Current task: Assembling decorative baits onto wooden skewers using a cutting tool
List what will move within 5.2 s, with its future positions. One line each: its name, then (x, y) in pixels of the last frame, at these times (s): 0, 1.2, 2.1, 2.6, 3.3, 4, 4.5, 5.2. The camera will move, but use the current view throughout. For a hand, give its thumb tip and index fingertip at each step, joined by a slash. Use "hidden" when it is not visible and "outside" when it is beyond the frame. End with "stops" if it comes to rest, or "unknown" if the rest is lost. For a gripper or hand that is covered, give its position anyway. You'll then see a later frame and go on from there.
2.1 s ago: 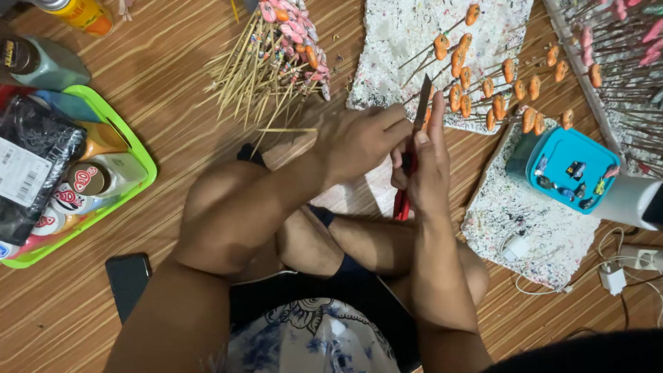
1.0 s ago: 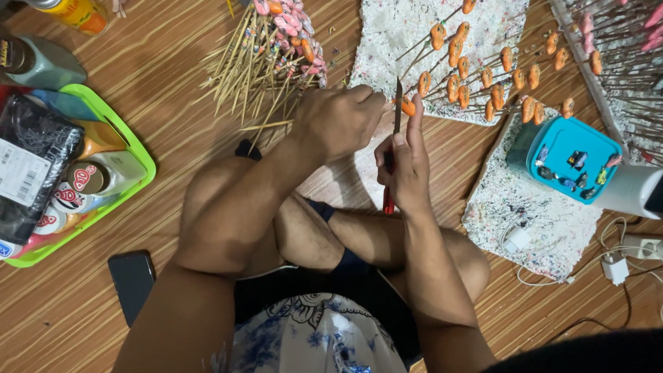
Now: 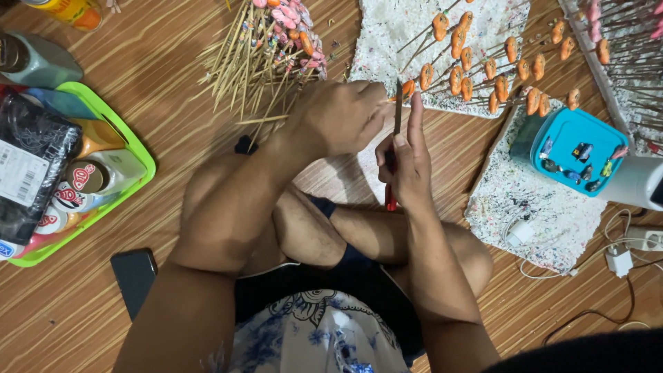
red-handled knife: (395, 143) (410, 153) (402, 153) (403, 150) (442, 137) (443, 134) stops
wooden skewer with orange bait: (408, 88) (408, 86) (409, 82) (415, 97) (431, 126) stops
left hand: (380, 111)/(371, 105) (382, 99)/(380, 94) (378, 91)/(383, 84) (385, 100)/(381, 105) (411, 144)/(417, 127) (413, 142)/(411, 140) (413, 126)/(420, 112) (409, 117)/(401, 116)
right hand: (402, 136)/(422, 95) (417, 154)/(432, 104) (407, 144)/(420, 101) (411, 139)/(424, 101) (433, 132)/(428, 115) (433, 131)/(424, 118) (433, 125)/(427, 112) (431, 123)/(428, 113)

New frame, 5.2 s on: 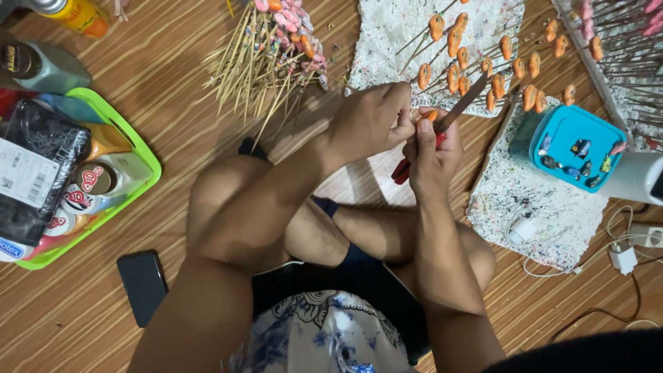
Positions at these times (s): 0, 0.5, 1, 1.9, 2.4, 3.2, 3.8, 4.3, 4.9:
red-handled knife: (440, 127) (457, 124) (453, 122) (457, 125) (417, 141) (409, 140) (415, 132) (415, 135) (449, 119)
wooden skewer with orange bait: (429, 117) (444, 113) (435, 111) (428, 112) (415, 89) (423, 102) (427, 117) (412, 114) (425, 105)
left hand: (407, 114)/(398, 113) (426, 131)/(417, 124) (416, 121)/(425, 110) (414, 124)/(413, 111) (396, 99)/(389, 93) (397, 105)/(392, 110) (401, 132)/(400, 112) (396, 118)/(392, 106) (407, 125)/(389, 112)
right hand: (428, 120)/(425, 110) (448, 118)/(444, 101) (439, 118)/(440, 103) (437, 119)/(439, 110) (429, 138)/(433, 92) (419, 134)/(423, 94) (427, 120)/(444, 82) (428, 121)/(434, 87) (436, 109)/(430, 108)

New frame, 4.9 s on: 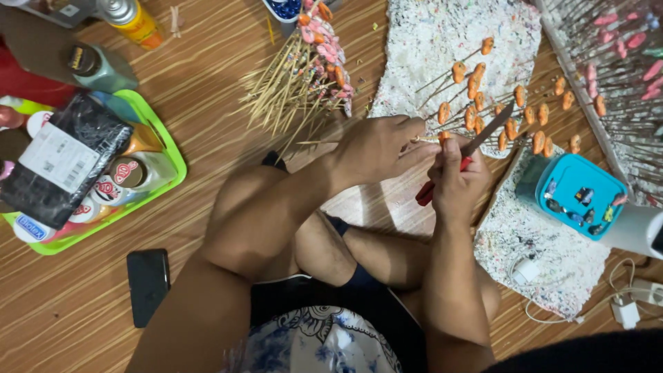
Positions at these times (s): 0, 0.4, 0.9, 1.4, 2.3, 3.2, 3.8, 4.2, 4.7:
red-handled knife: (466, 151) (451, 140) (368, 88) (386, 109) (469, 141) (476, 151) (476, 154) (477, 158) (479, 162)
wooden skewer with orange bait: (444, 137) (413, 117) (375, 93) (339, 70) stops
wooden skewer with orange bait: (443, 113) (443, 113) (443, 113) (443, 113) (431, 112) (445, 119) (446, 134) stops
left hand: (429, 152)/(414, 139) (406, 141)/(403, 96) (310, 35)/(308, 17) (325, 42)/(326, 22) (426, 125)/(441, 96) (440, 134)/(450, 95) (443, 147)/(454, 109) (437, 143)/(445, 123) (434, 139)/(447, 135)
right hand: (455, 141)/(448, 140) (444, 127)/(438, 132) (351, 76)/(352, 93) (368, 116)/(373, 95) (445, 146)/(467, 118) (457, 143)/(470, 122) (454, 150)/(456, 137) (453, 150)/(456, 139) (444, 153)/(457, 145)

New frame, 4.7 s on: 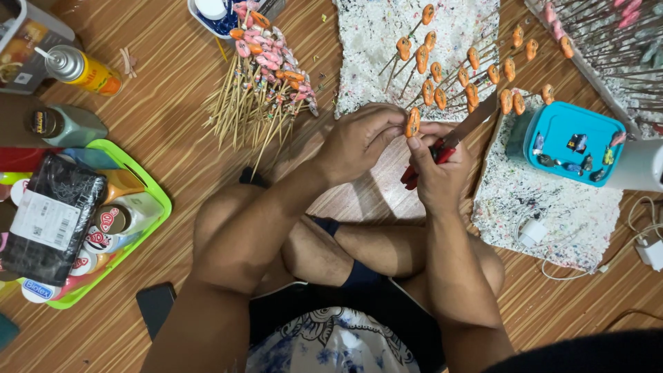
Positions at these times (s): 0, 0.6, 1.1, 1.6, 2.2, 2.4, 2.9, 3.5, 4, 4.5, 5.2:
red-handled knife: (450, 141) (451, 142) (446, 140) (447, 140) (452, 144) (451, 144) (450, 142) (403, 154) (392, 154) (390, 158) (388, 159)
wooden skewer with orange bait: (412, 122) (413, 123) (412, 122) (413, 122) (413, 125) (410, 125) (411, 123) (389, 102) (391, 102) (385, 94) (379, 92)
left hand: (395, 128)/(408, 122) (395, 127)/(408, 122) (396, 134)/(402, 122) (396, 131)/(406, 121) (393, 129)/(410, 117) (392, 128)/(407, 115) (399, 134)/(408, 120) (374, 116)/(386, 103) (375, 120)/(380, 111) (366, 110)/(369, 105) (365, 107)/(362, 108)
right hand: (412, 139)/(424, 128) (412, 140)/(424, 131) (418, 139)/(420, 125) (417, 137)/(421, 124) (415, 142)/(426, 130) (412, 142)/(423, 131) (416, 140)/(424, 125) (411, 150)/(414, 109) (399, 149)/(408, 108) (397, 152)/(405, 110) (394, 150)/(402, 110)

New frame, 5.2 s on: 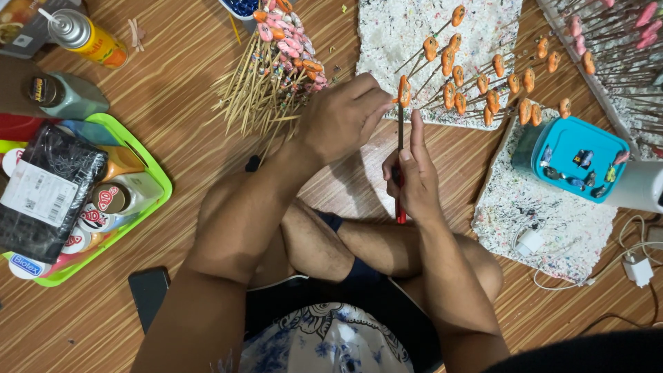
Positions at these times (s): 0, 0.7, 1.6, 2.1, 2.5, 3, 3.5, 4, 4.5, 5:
red-handled knife: (401, 159) (413, 146) (395, 149) (395, 153) (398, 154) (397, 157) (401, 159) stops
wooden skewer with orange bait: (404, 91) hidden (406, 112) (399, 98) (401, 105) stops
left hand: (386, 104)/(383, 105) (400, 132)/(397, 132) (379, 112)/(372, 120) (374, 113)/(367, 114) (377, 112)/(371, 114) (376, 111)/(367, 112) (381, 113)/(372, 114) (381, 112)/(372, 107) (382, 111)/(369, 109) (376, 113)/(377, 108)
right hand: (409, 151)/(419, 111) (423, 130)/(440, 92) (406, 138)/(420, 104) (403, 142)/(418, 106) (406, 144)/(421, 109) (404, 148)/(419, 111) (407, 151)/(419, 111) (403, 151)/(416, 113) stops

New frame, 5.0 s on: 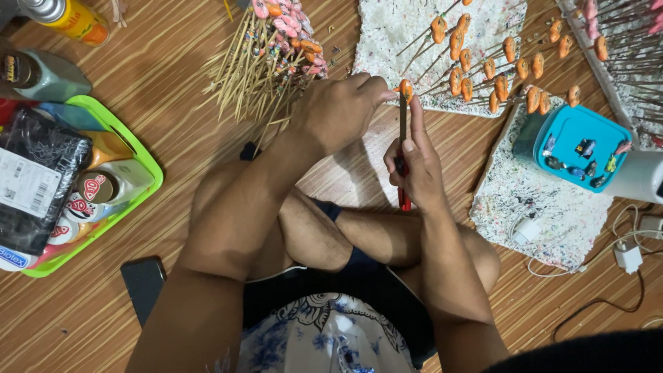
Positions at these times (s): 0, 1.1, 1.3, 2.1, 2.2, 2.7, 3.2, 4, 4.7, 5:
red-handled knife: (403, 148) (408, 143) (405, 142) (430, 131) (431, 131) (433, 131) (439, 133) (446, 129) (406, 147) (404, 148)
wooden skewer with orange bait: (406, 90) (419, 104) (414, 101) (417, 118) (418, 119) (417, 130) (421, 124) (422, 121) (409, 87) (409, 85)
left hand: (377, 99)/(378, 92) (389, 113)/(394, 111) (385, 112)/(387, 108) (402, 134)/(406, 132) (398, 133)/(407, 127) (406, 137)/(413, 115) (407, 131)/(407, 127) (405, 126)/(411, 116) (389, 107)/(381, 98) (386, 105)/(380, 99)
right hand: (406, 139)/(415, 100) (415, 127)/(427, 88) (412, 127)/(421, 92) (416, 128)/(415, 108) (419, 128)/(418, 106) (430, 124)/(417, 114) (434, 126)/(424, 123) (431, 120)/(429, 109) (415, 142)/(417, 100) (413, 141)/(414, 100)

